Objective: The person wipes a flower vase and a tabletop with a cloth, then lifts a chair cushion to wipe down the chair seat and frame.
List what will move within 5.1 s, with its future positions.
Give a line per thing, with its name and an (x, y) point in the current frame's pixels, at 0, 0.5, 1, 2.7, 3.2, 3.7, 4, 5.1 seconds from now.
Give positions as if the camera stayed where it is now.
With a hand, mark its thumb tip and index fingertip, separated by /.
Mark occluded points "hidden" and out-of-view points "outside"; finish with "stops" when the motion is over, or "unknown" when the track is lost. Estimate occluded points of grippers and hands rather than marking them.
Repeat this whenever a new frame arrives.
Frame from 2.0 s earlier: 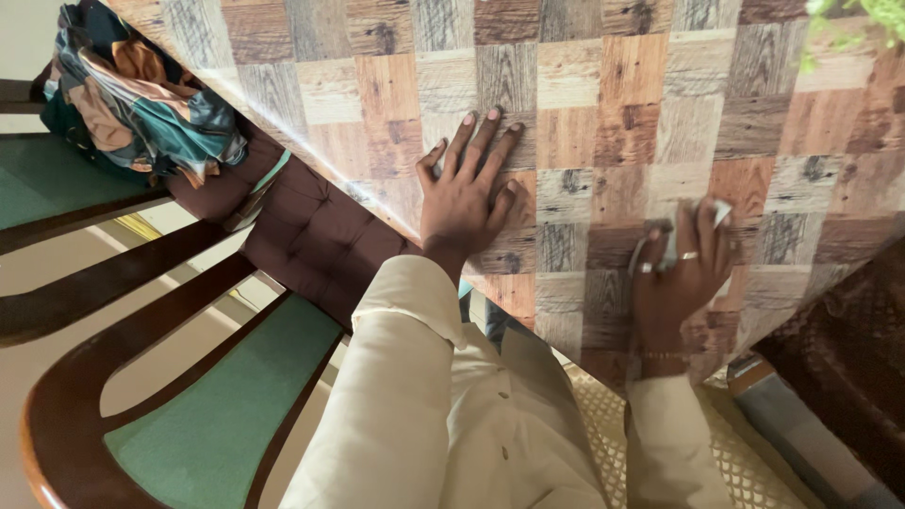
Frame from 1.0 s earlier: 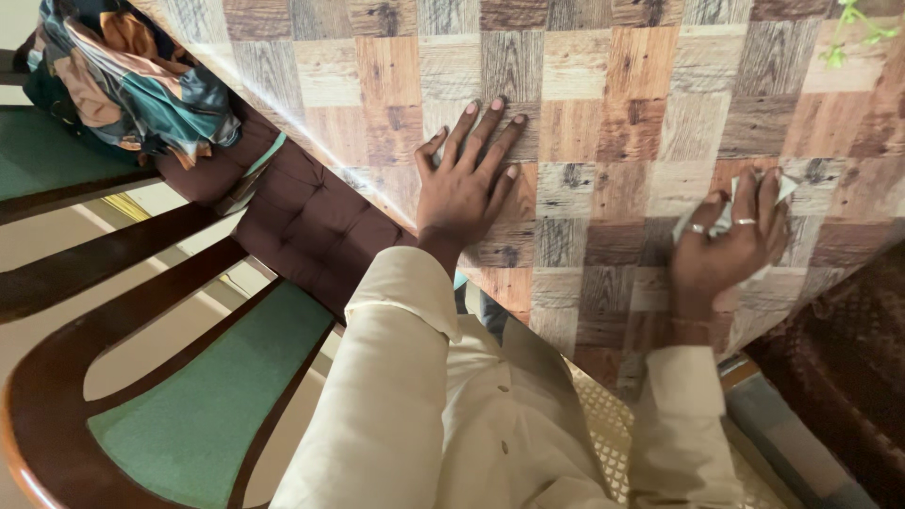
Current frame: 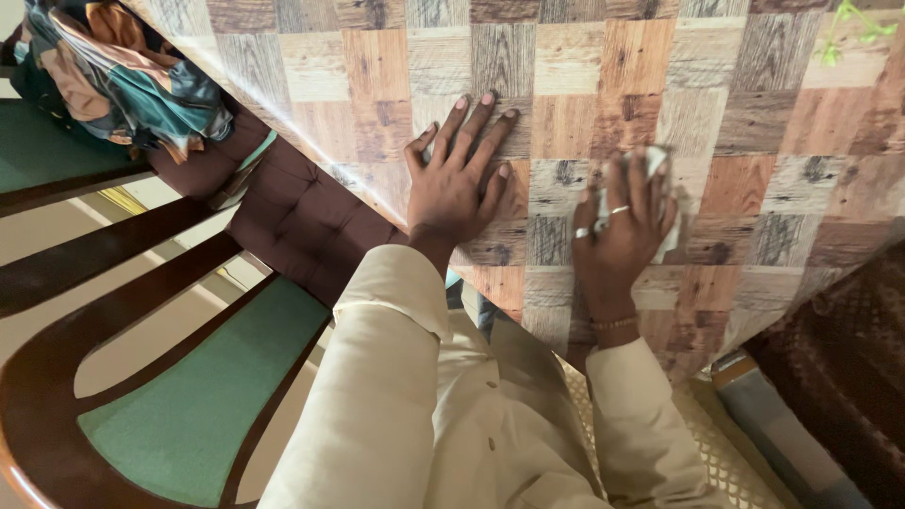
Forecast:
white wiping cloth: (636, 202) (673, 195) (589, 239) (625, 288) (618, 312) (636, 334) (596, 327) (432, 228)
right hand: (594, 191)/(619, 158) (638, 181)/(653, 151) (537, 251)/(543, 217) (586, 296)/(593, 262) (575, 310)/(584, 285) (613, 325)/(644, 302) (565, 324)/(582, 303) (424, 234)/(428, 194)

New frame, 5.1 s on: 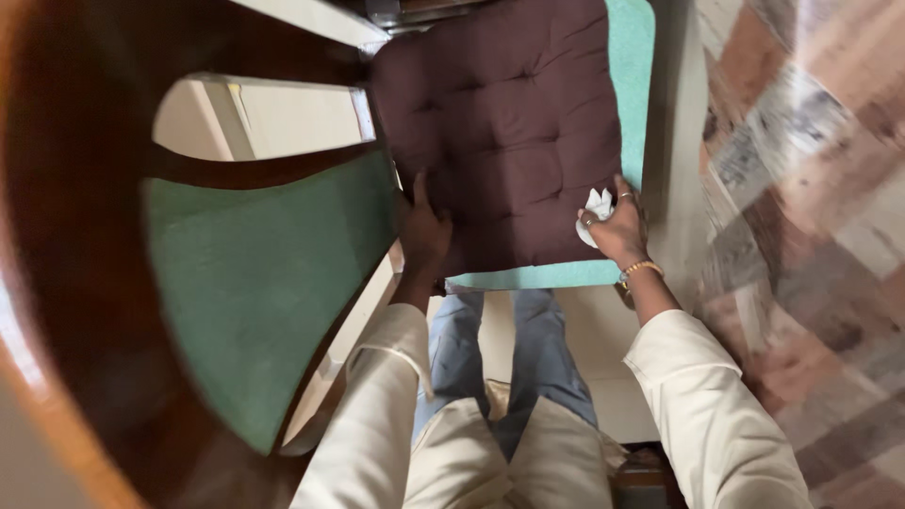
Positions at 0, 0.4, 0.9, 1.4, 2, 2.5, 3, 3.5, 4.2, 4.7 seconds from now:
white wiping cloth: (595, 218) (599, 207) (621, 236) (638, 271) (608, 274) (451, 315) (449, 309) (424, 310) (575, 229) (575, 179)
maroon tufted chair cushion: (502, 141) (504, 145) (520, 158) (526, 170) (527, 174) (412, 168) (368, 167) (372, 172) (360, 193) (360, 193)
left hand: (443, 213)/(416, 171) (449, 225)/(424, 188) (465, 220)/(438, 215) (448, 235)/(430, 225) (451, 243)/(432, 233) (366, 217)/(367, 177) (346, 215)/(299, 154) (365, 237)/(370, 184) (527, 236)/(514, 204) (493, 206)/(472, 163)
right hand: (583, 217)/(618, 180) (578, 196)/(625, 158) (599, 219)/(637, 193) (608, 247)/(650, 219) (590, 255)/(636, 224) (422, 298)/(447, 268) (389, 309)/(386, 292) (407, 274)/(392, 275) (592, 205)/(588, 214) (552, 213)/(554, 175)

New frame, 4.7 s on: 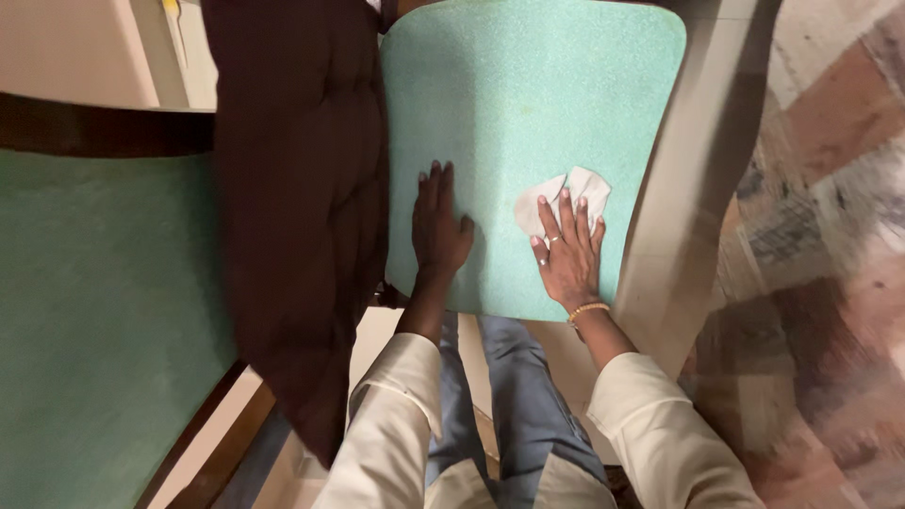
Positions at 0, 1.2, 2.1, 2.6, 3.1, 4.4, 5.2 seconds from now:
white wiping cloth: (563, 204) (465, 19) (585, 55) (594, 61) (607, 31) (637, 33) (562, 220)
left hand: (465, 217)/(449, 163) (469, 206)/(410, 137) (497, 183)/(462, 104) (522, 120)/(512, 50) (507, 110)/(506, 53) (476, 132)/(441, 90) (494, 136)/(453, 86)
right hand: (530, 238)/(540, 195) (472, 68)/(438, 20) (552, 99)/(562, 51) (551, 97)/(574, 51) (557, 58)/(585, 10) (588, 59)/(606, 18) (529, 241)/(541, 213)

